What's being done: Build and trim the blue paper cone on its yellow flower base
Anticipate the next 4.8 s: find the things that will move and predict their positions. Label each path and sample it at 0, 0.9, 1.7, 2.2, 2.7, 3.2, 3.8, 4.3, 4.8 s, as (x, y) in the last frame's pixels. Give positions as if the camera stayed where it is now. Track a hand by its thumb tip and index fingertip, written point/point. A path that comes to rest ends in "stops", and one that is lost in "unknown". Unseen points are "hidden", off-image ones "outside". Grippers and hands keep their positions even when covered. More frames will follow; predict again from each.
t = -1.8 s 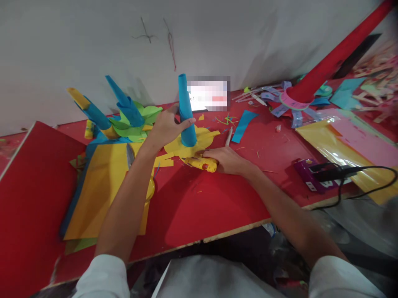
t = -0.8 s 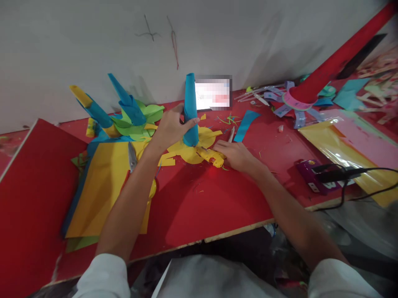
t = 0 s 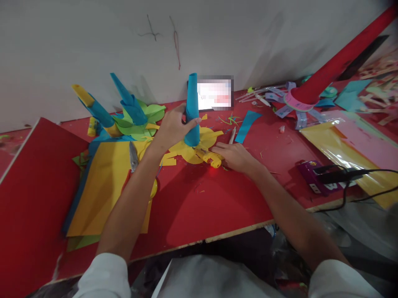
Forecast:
yellow glue gun: (211, 158) (213, 158) (223, 143) stops
yellow paper strip: (168, 162) (168, 162) (168, 162) (168, 162) (180, 160) (193, 169) (197, 161) (197, 159) (196, 154)
yellow paper strip: hidden hidden hidden hidden hidden (184, 171) (200, 169) stops
left hand: (199, 119)/(191, 118) (199, 119)/(191, 118) (175, 129)/(175, 130) (163, 164)/(160, 158) (173, 159)/(172, 158) (182, 160)/(183, 162) (185, 170)/(194, 168) (194, 168)/(197, 169) (193, 166)/(195, 165)
right hand: (222, 158)/(212, 154) (223, 156)/(219, 157) (232, 147)/(225, 137) (245, 139)/(232, 129) (202, 160)/(195, 150) (201, 160)/(195, 162) (206, 155)/(202, 154) (200, 158)/(197, 162) (202, 155)/(199, 159)

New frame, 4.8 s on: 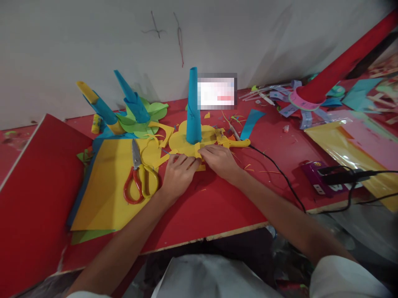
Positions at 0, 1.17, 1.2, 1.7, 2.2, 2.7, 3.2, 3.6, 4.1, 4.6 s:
yellow glue gun: (227, 142) (227, 142) (227, 142) (227, 142) (227, 142) (227, 142) (227, 142) (226, 141) (229, 133) (229, 131)
yellow paper strip: (198, 152) (197, 153) (197, 153) (197, 153) (196, 154) (197, 154) (199, 157) (207, 158) (208, 153) (214, 143)
left hand: (195, 164)/(197, 164) (204, 170)/(199, 162) (204, 170)/(199, 162) (204, 171)/(199, 164) (204, 171)/(199, 164) (204, 171)/(199, 163) (194, 126)/(185, 104) (195, 120)/(190, 108) (195, 122)/(186, 113) (194, 127)/(189, 119)
right hand: (204, 154)/(201, 158) (201, 156)/(195, 150) (201, 156)/(195, 150) (201, 156)/(195, 150) (200, 157)/(193, 150) (203, 155)/(195, 150) (227, 134)/(231, 137) (240, 142)/(229, 135) (238, 141)/(234, 129) (230, 140)/(228, 132)

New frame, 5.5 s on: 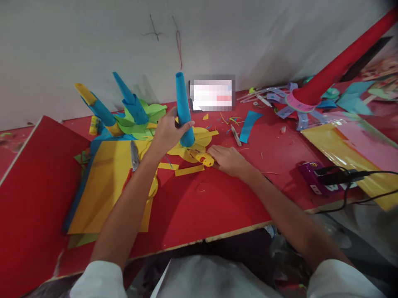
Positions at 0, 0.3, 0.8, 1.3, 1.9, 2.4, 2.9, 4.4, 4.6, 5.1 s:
yellow glue gun: (203, 157) (204, 158) (204, 158) (205, 159) (205, 158) (205, 159) (204, 159) (204, 160) (205, 160) (219, 147)
left hand: (192, 123)/(185, 120) (192, 123)/(184, 120) (192, 123)/(185, 121) (185, 131)/(176, 131) (200, 165)/(194, 170) (200, 166)/(196, 172) (198, 168)/(197, 173) (197, 168)/(196, 175) (198, 166)/(196, 174) (161, 162)/(156, 163)
right hand: (207, 161)/(208, 157) (210, 159)/(210, 156) (209, 159)/(206, 153) (213, 160)/(208, 155) (210, 161)/(207, 154) (210, 162)/(207, 155) (211, 161)/(207, 156) (210, 162)/(208, 157) (211, 162)/(208, 157) (232, 152)/(221, 143)

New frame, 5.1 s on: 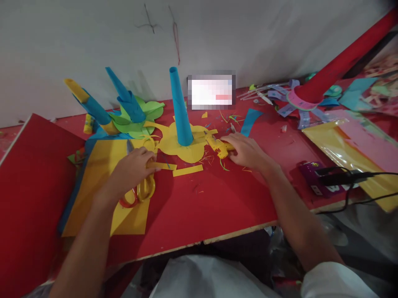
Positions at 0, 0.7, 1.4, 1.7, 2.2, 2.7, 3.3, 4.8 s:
yellow paper strip: (163, 166) (165, 162) (192, 156) (191, 152) (191, 155) (191, 156) (193, 160) (194, 160)
left hand: (158, 162)/(153, 163) (168, 165)/(165, 152) (194, 165)/(189, 167) (194, 167)/(191, 166) (190, 162)/(189, 161) (180, 159)/(182, 159) (184, 162)/(187, 161) (192, 170)/(192, 168)
right hand: (231, 152)/(220, 142) (210, 155)/(202, 151) (199, 160)/(189, 155) (197, 159)/(190, 154) (196, 159)/(191, 156) (197, 159)/(191, 156) (198, 158)/(191, 154) (195, 156)/(188, 150)

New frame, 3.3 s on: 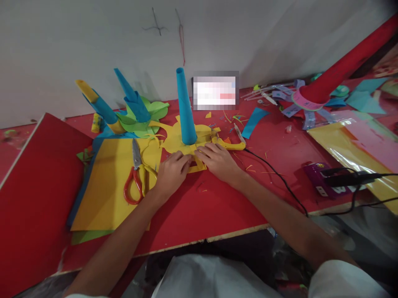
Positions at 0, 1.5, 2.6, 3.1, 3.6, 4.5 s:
yellow glue gun: (222, 144) (222, 144) (222, 144) (221, 143) (231, 132) (227, 133)
yellow paper strip: (213, 131) (213, 131) (213, 131) (213, 131) (201, 115) hidden
yellow paper strip: (197, 159) (198, 160) (199, 160) (199, 160) (213, 148) (211, 133)
left hand: (188, 161)/(191, 160) (196, 169)/(196, 167) (190, 162)/(192, 158) unknown
right hand: (202, 157)/(195, 153) (199, 155)/(191, 149) (223, 140)/(214, 136) (230, 151)/(225, 140) (240, 139)/(234, 132) (227, 142)/(223, 143)

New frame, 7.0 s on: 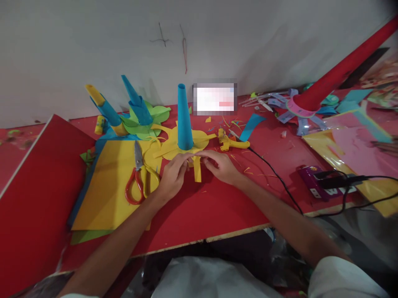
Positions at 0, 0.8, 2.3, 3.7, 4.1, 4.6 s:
yellow glue gun: (228, 142) (224, 142) (206, 158) (207, 160) stops
yellow paper strip: (197, 169) (196, 168) (201, 176) (201, 183) stops
left hand: (186, 162)/(195, 157) (191, 168)/(194, 169) (194, 177)/(198, 177) (200, 179)/(206, 165) (197, 176)/(204, 165) (190, 170)/(202, 164)
right hand: (205, 160)/(194, 157) (231, 144)/(222, 139) (207, 162)/(210, 160) (212, 161)/(207, 158) (211, 162)/(208, 158) (207, 164)/(207, 160)

